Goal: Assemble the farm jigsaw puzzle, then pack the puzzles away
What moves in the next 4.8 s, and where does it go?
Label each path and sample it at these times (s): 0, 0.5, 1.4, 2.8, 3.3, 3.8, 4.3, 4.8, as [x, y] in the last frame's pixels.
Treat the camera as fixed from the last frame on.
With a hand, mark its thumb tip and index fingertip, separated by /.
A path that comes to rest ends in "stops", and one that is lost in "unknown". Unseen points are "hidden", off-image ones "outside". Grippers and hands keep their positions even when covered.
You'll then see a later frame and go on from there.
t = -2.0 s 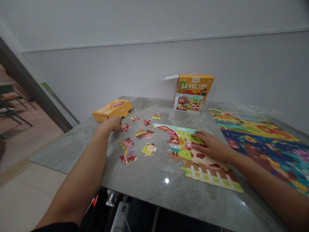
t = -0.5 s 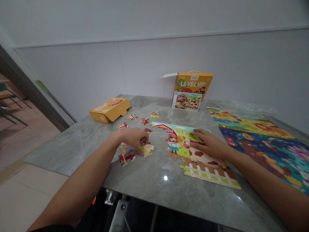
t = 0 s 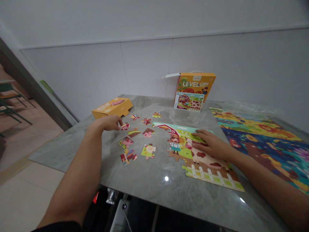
brown and green path puzzle piece: [134, 133] [136, 133] [179, 161] [178, 165] stops
left hand: [120, 128]/[122, 126] [135, 138]/[134, 131] [182, 165]/[181, 159] [176, 175]/[191, 166] [174, 173]/[178, 171] [166, 167]/[170, 166] [149, 132]/[156, 131] [128, 147]/[124, 139]

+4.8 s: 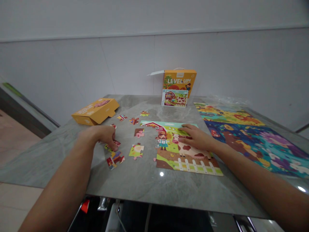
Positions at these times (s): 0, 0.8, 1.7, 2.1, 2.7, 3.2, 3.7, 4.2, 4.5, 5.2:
pink and green pig puzzle piece: [113, 146] [144, 165] [146, 154] [148, 157] [150, 158] [138, 148] [135, 147] stops
pink and brown pig puzzle piece: [139, 133] [139, 133] [139, 133] [139, 133] [139, 133] [139, 133] [139, 133] [147, 154] [147, 154] [129, 159]
left hand: [115, 150]/[110, 142] [146, 165]/[154, 149] [145, 161]/[147, 150] [145, 165]/[148, 156] [151, 168]/[150, 157] [139, 153]/[136, 146] [143, 138]/[139, 133] [150, 150]/[154, 143] [149, 153]/[146, 148] [133, 147]/[135, 140]

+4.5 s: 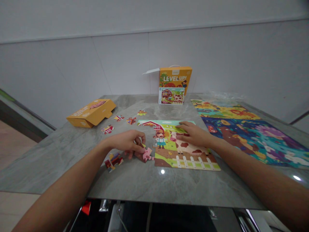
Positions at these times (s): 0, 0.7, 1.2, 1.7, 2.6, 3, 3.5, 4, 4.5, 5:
pink and green pig puzzle piece: [133, 147] [133, 147] [134, 138] [133, 139] [133, 139] [139, 146] [140, 146] [142, 153] [142, 155] [144, 154]
pink and brown pig puzzle piece: [145, 153] [126, 160] stops
left hand: [146, 153]/[143, 148] [130, 147]/[132, 140] [141, 145]/[137, 139] [122, 145]/[120, 140] [124, 139]/[128, 129] [138, 145]/[145, 144] [141, 151]/[141, 142] [145, 157]/[145, 157] [140, 152]/[153, 161] [143, 162]/[142, 148]

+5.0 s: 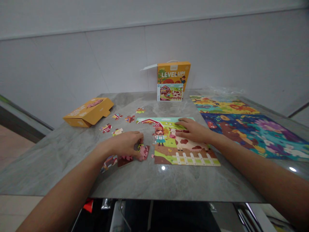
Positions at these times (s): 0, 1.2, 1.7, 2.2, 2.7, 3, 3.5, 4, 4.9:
pink and brown pig puzzle piece: [125, 160] hidden hidden [124, 154] [127, 153] [129, 155] [135, 154] stops
left hand: [143, 160]/[141, 146] [149, 162]/[150, 151] [150, 165]/[150, 153] [139, 148]/[138, 141] [125, 155]/[127, 148] [127, 163]/[131, 149] [132, 162]/[137, 151] [142, 152]/[137, 149] [141, 149]/[133, 146]

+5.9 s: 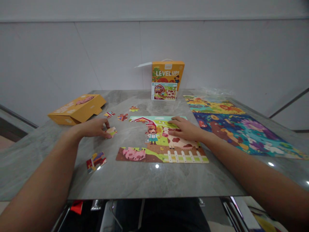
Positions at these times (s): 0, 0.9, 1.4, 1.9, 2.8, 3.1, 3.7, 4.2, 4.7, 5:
yellow-green and cream puzzle piece: [111, 132] [94, 134] [95, 134] [102, 138] [102, 138] [102, 138] [109, 139] [112, 139] stops
red barn window puzzle piece: hidden [98, 126] [97, 126] [98, 125] [98, 125] [99, 125] [101, 126] [102, 126] [101, 128] [106, 126]
left hand: [112, 137]/[108, 129] [92, 131]/[96, 131] [91, 128]/[95, 129] [103, 127]/[104, 123] [98, 130]/[96, 125] [100, 130]/[100, 124] [114, 141]/[106, 137] [104, 124]/[99, 126] [104, 131]/[102, 126] [111, 128]/[104, 131]

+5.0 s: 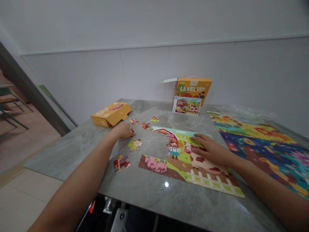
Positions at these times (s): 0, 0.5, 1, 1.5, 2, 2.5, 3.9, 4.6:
yellow-green and cream puzzle piece: [135, 144] [135, 144] [149, 145] [153, 146] [157, 147] [159, 146] [147, 138] [147, 138]
left hand: [135, 134]/[128, 135] [135, 137]/[131, 134] [148, 144]/[152, 140] [149, 149]/[157, 144] [158, 156]/[155, 144] [162, 154]/[157, 144] [134, 126]/[135, 126] [146, 125]/[146, 123]

